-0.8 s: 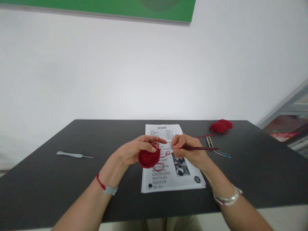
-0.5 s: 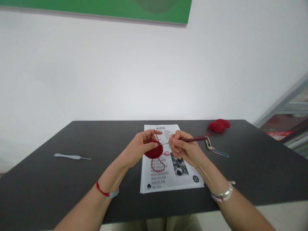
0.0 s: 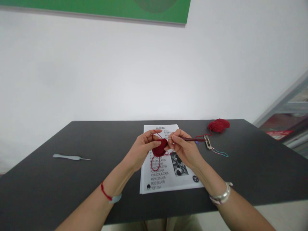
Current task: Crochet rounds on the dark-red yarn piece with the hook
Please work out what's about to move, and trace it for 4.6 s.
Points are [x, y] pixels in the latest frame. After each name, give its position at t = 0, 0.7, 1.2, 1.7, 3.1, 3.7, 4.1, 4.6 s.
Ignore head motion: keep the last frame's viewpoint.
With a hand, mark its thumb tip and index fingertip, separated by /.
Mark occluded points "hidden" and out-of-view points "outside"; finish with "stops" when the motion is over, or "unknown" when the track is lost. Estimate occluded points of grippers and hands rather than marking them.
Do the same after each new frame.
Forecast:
dark-red round crochet piece: [160, 148] [159, 148] [162, 151] [159, 145] [154, 150] [149, 157] [161, 148] [162, 149]
crochet hook with dark-red handle: [186, 139] [191, 147] [179, 163] [175, 168] [191, 148] [187, 144] [186, 141] [187, 141]
left hand: [163, 142]/[162, 132] [162, 141]/[161, 130] [166, 143]/[163, 133] [162, 141]/[160, 128] [159, 143]/[161, 131] [157, 151]/[163, 139] [166, 142]/[164, 132] [163, 143]/[164, 134]
right hand: [172, 136]/[175, 140] [171, 141]/[175, 145] [166, 149]/[165, 155] [164, 151]/[161, 158] [169, 145]/[173, 145] [171, 148]/[176, 148] [172, 137]/[175, 141] [173, 137]/[176, 141]

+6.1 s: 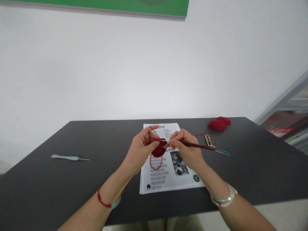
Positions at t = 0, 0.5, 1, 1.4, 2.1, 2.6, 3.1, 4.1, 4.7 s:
dark-red round crochet piece: [159, 148] [160, 147] [161, 153] [159, 146] [161, 148] [160, 147] [153, 149] [161, 148] [162, 148]
crochet hook with dark-red handle: [192, 144] [187, 161] [180, 166] [179, 165] [186, 140] [184, 140] [190, 142] [184, 140] [188, 142]
right hand: [171, 141]/[176, 144] [167, 148]/[168, 153] [164, 152]/[163, 159] [166, 149]/[165, 156] [171, 137]/[176, 143] [171, 135]/[177, 141] [172, 139]/[177, 143] [170, 136]/[176, 141] [172, 136]/[175, 140]

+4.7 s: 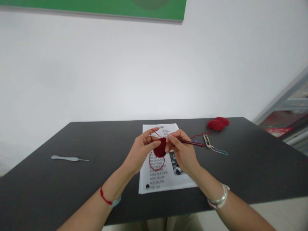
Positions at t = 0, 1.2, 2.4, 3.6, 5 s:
dark-red round crochet piece: [160, 148] [155, 148] [145, 156] [160, 149] [135, 132]
crochet hook with dark-red handle: [185, 142] [188, 146] [188, 145] [185, 140] [150, 115]
left hand: [163, 142]/[160, 129] [158, 140]/[159, 130] [151, 150]/[159, 140] [161, 142]/[161, 131] [137, 123]/[134, 117]
right hand: [169, 136]/[172, 140] [169, 143]/[172, 143] [170, 147]/[174, 146] [170, 136]/[172, 139] [158, 154]/[156, 150]

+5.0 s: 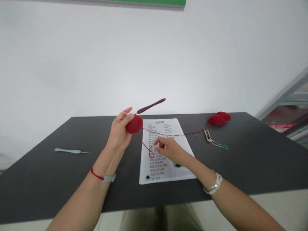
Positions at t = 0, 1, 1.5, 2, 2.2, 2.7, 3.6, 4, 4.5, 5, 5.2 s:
dark-red round crochet piece: [134, 124] [118, 117] [123, 119] [125, 120] [125, 119] [126, 120] [126, 120] [131, 122] [154, 142] [156, 138] [157, 138]
crochet hook with dark-red handle: [149, 107] [129, 97] [135, 102] [137, 102] [137, 103] [138, 103] [138, 103] [145, 106] [179, 136] [181, 133] [181, 133]
left hand: [136, 115]/[133, 109] [117, 108]/[111, 104] [123, 111]/[117, 105] [125, 111]/[120, 106] [125, 111]/[120, 106] [125, 111]/[121, 107] [126, 111]/[121, 107] [131, 112]/[128, 108] [160, 131]/[158, 123] stops
right hand: [157, 147]/[155, 143] [149, 166]/[145, 151] [149, 167]/[148, 152] [148, 166]/[147, 151] [148, 167]/[147, 151] [147, 168]/[147, 152] [146, 167]/[147, 151] [149, 158]/[149, 152] [164, 132]/[165, 134] [168, 129]/[168, 130] [167, 130]/[168, 131]

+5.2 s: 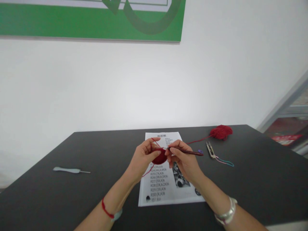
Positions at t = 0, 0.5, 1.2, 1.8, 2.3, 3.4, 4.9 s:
crochet hook with dark-red handle: [184, 152] [186, 152] [189, 157] [189, 162] [179, 175] [177, 173] [186, 151]
left hand: [163, 152]/[161, 140] [162, 149]/[159, 139] [162, 149]/[159, 139] [161, 150]/[158, 139] [158, 150]/[157, 141] [162, 151]/[158, 140] [158, 150]/[159, 152]
right hand: [170, 148]/[171, 149] [171, 149]/[172, 151] [171, 151]/[173, 155] [171, 153]/[171, 157] [168, 159]/[164, 165] [165, 159]/[162, 163] [170, 150]/[173, 154]

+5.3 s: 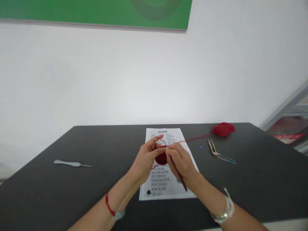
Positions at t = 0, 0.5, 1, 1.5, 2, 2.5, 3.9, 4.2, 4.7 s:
dark-red round crochet piece: [162, 157] [154, 154] [150, 157] [159, 152] [160, 154] [160, 153] [158, 152] [158, 150] [162, 156]
crochet hook with dark-red handle: [177, 171] [189, 151] [192, 151] [185, 146] [193, 150] [190, 164] [188, 155] [189, 158] [181, 169]
left hand: [168, 148]/[164, 136] [160, 146]/[159, 134] [158, 152]/[161, 141] [164, 147]/[161, 136] [162, 146]/[160, 135] [162, 145]/[158, 135] [158, 147]/[163, 139] [157, 146]/[162, 146] [168, 148]/[164, 135]
right hand: [167, 154]/[165, 157] [172, 149]/[174, 148] [174, 153]/[176, 151] [174, 142]/[176, 145] [174, 146]/[177, 149] [172, 152]/[172, 156] [171, 149]/[173, 154] [171, 152]/[173, 155] [167, 154]/[166, 156]

